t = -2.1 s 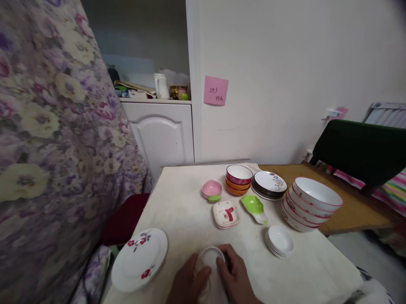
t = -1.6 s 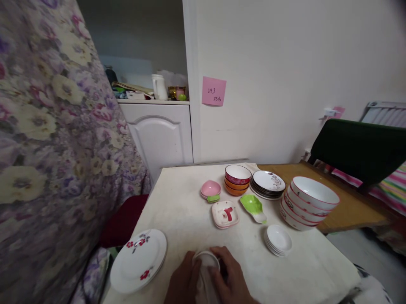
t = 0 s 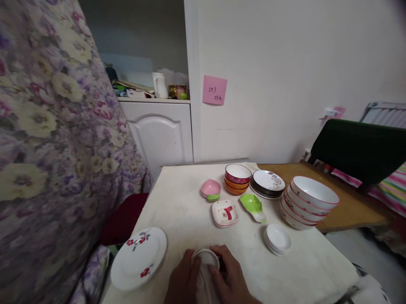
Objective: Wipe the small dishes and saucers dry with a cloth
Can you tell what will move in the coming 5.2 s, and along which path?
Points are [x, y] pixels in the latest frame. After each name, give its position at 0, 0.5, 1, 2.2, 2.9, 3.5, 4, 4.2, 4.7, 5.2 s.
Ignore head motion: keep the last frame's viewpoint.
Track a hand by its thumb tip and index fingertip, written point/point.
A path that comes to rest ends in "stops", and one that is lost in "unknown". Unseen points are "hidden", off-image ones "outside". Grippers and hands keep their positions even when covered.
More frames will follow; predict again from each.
small white dish: [206, 261] [205, 260] [204, 260] [207, 260] [210, 264] [208, 263] [209, 264] [212, 257] [212, 252] [213, 255]
white cloth: [206, 284] [206, 283] [205, 284] [208, 285] [211, 287] [210, 287] [209, 286] [211, 284] [215, 282] [210, 283]
left hand: [199, 259]/[200, 261] [198, 258]/[199, 259] [198, 258]/[200, 261] [198, 260]/[198, 257] [201, 261]/[203, 265] [201, 260]/[203, 264] [204, 261]/[208, 263] [201, 259]/[201, 248] [211, 265]/[210, 251] [210, 264]/[212, 257]
right hand: [214, 266]/[210, 255] [215, 265]/[211, 253] [215, 266]/[210, 255] [217, 264]/[212, 256] [219, 260]/[211, 261] [217, 261]/[211, 260] [215, 261]/[212, 264] [216, 257]/[215, 257] [216, 251]/[219, 253] [214, 260]/[211, 253]

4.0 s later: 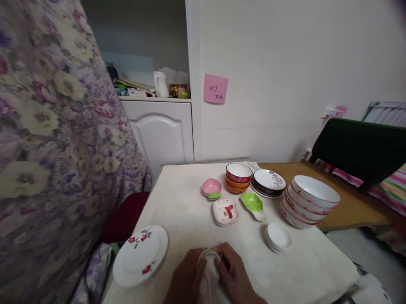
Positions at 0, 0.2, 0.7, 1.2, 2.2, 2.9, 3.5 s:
small white dish: [210, 262] [212, 254] [212, 250] [213, 253] [210, 260] [210, 261] [212, 258]
left hand: [204, 258]/[208, 260] [202, 257]/[201, 246] [212, 263]/[210, 249] [211, 262]/[212, 254] [203, 263]/[204, 260] [200, 264]/[200, 268] [208, 261]/[206, 257]
right hand: [216, 259]/[212, 262] [217, 255]/[215, 255] [217, 248]/[219, 251] [214, 258]/[212, 250] [214, 261]/[212, 253] [210, 261]/[203, 258] [214, 259]/[208, 252]

